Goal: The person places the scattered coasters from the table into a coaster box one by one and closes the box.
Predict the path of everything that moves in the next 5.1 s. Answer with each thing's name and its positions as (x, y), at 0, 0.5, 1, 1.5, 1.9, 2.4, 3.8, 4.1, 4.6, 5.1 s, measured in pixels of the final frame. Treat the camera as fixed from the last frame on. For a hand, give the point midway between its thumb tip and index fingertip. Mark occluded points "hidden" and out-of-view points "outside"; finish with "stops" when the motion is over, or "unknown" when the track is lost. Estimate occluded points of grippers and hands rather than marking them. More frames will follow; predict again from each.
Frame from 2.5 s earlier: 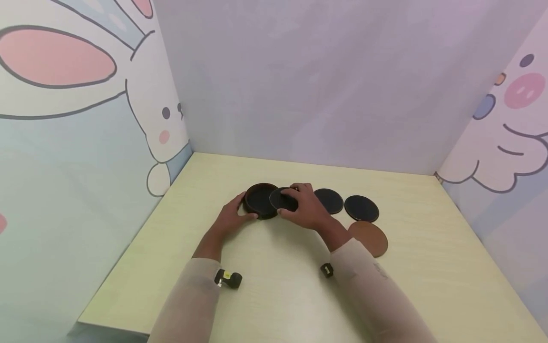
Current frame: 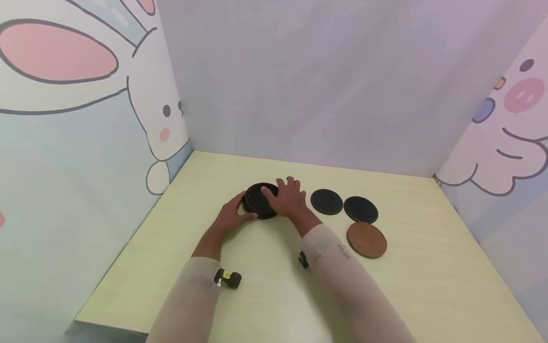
black round coaster: (326, 202) (326, 202) (326, 202) (326, 202) (326, 202) (327, 202) (319, 197) (315, 191) (308, 189) (294, 189)
right hand: (270, 185) (297, 180) (311, 185) (316, 194) (319, 198) (321, 199) (313, 194) (311, 188) (304, 186) (289, 188)

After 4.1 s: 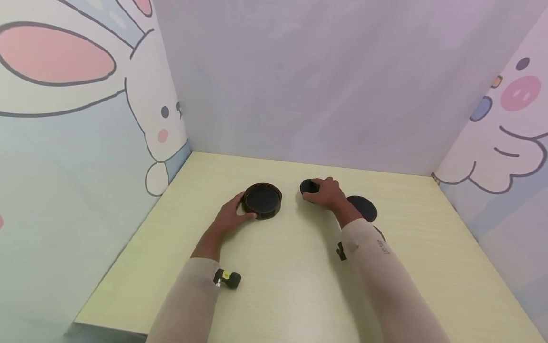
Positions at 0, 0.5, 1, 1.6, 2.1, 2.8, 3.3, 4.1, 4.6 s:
black round coaster: (313, 191) (307, 189) (292, 189) (280, 192) (267, 194) (262, 196) stops
right hand: (309, 188) (302, 186) (288, 188) (275, 193) (263, 197) (257, 198) (260, 194) (280, 180) (304, 175)

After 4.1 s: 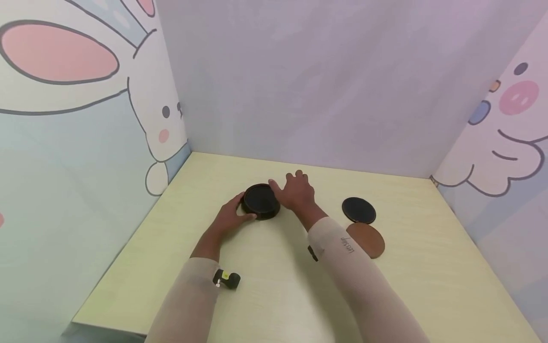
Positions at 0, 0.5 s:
right hand: (280, 181) (303, 176)

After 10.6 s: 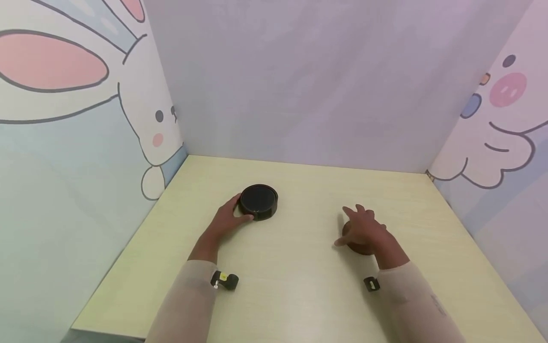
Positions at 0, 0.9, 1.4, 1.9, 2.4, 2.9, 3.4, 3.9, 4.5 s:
brown round box lid: (360, 237) (361, 237) (361, 236) (361, 234) (355, 227) (339, 215) (322, 206) (306, 196) (282, 189)
right hand: (342, 229) (356, 233) (357, 234) (358, 231) (354, 221) (337, 210) (318, 203) (302, 194) (276, 189)

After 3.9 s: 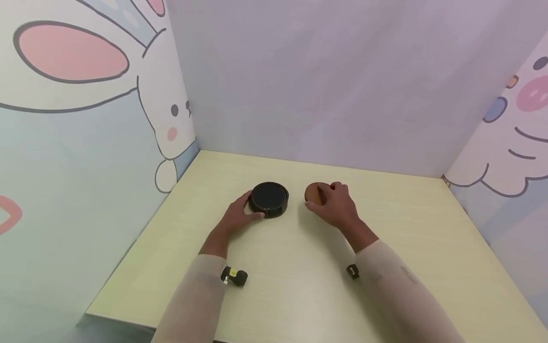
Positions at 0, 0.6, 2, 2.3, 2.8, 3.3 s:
brown round box lid: (319, 196) (295, 188) (267, 194) stops
right hand: (314, 194) (288, 188) (260, 195) (259, 195) (260, 192) (261, 190)

